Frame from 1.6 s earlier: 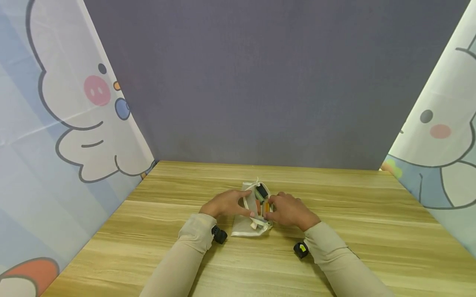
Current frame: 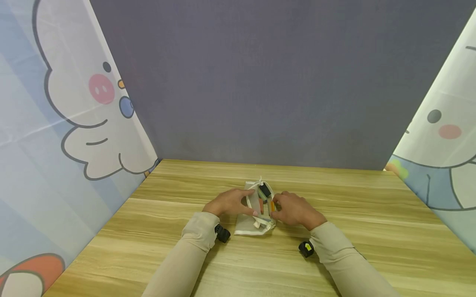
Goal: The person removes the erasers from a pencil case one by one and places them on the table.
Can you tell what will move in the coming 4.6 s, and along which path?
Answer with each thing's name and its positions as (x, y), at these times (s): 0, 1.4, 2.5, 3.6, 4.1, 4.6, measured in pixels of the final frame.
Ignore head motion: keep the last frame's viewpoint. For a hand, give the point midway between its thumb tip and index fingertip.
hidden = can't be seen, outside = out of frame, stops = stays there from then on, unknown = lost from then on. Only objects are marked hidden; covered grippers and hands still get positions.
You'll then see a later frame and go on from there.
yellow-orange and gray eraser: (272, 206) (286, 203) (299, 198) (309, 198) (312, 199) (313, 200)
right hand: (273, 213) (286, 209) (299, 203) (311, 203) (314, 204) (315, 205)

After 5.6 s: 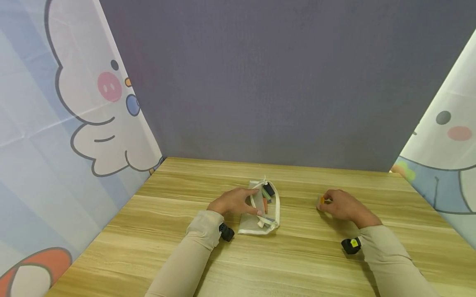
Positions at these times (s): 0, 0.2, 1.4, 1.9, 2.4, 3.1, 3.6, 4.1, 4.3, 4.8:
right hand: (324, 207) (326, 207) (326, 207) (323, 200) (320, 196) (298, 199) (278, 203) (272, 204) (270, 206) (266, 212)

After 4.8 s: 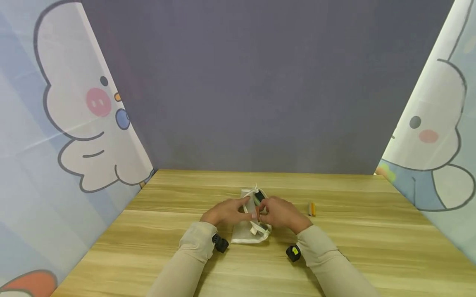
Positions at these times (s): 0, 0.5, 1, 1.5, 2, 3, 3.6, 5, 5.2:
red-orange eraser: (258, 214) (258, 213) (258, 212) (258, 211) (261, 212) (264, 213) (264, 212) (275, 208) (282, 201)
right hand: (257, 218) (257, 220) (257, 221) (257, 219) (259, 222) (262, 225) (261, 223) (274, 216) (280, 211)

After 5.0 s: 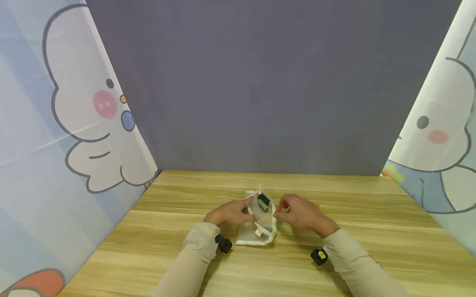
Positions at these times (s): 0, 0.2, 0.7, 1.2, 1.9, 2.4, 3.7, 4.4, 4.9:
red-orange eraser: (279, 209) (286, 203) (294, 198) (297, 198) (301, 198) (303, 198) (305, 205) stops
right hand: (278, 217) (283, 212) (292, 207) (296, 205) (299, 204) (302, 205) (305, 211) stops

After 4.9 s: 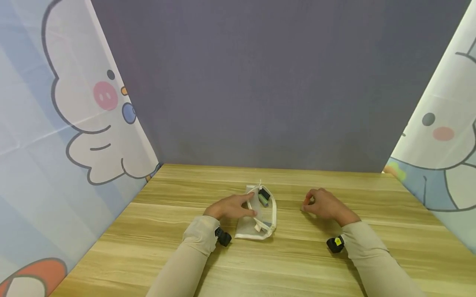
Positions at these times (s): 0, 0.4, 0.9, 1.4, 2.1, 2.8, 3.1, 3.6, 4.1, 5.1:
right hand: (306, 211) (305, 211) (305, 212) (307, 204) (309, 197) (306, 194) (304, 194) (299, 195) (287, 195) (278, 198)

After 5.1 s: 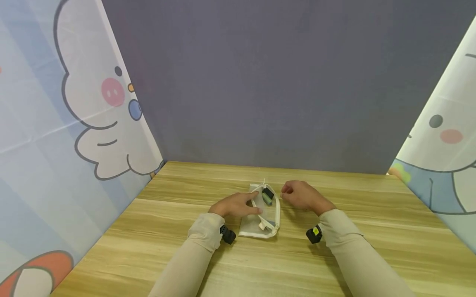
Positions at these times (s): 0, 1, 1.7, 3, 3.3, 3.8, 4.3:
right hand: (283, 197) (274, 205) (273, 208) (275, 203) stops

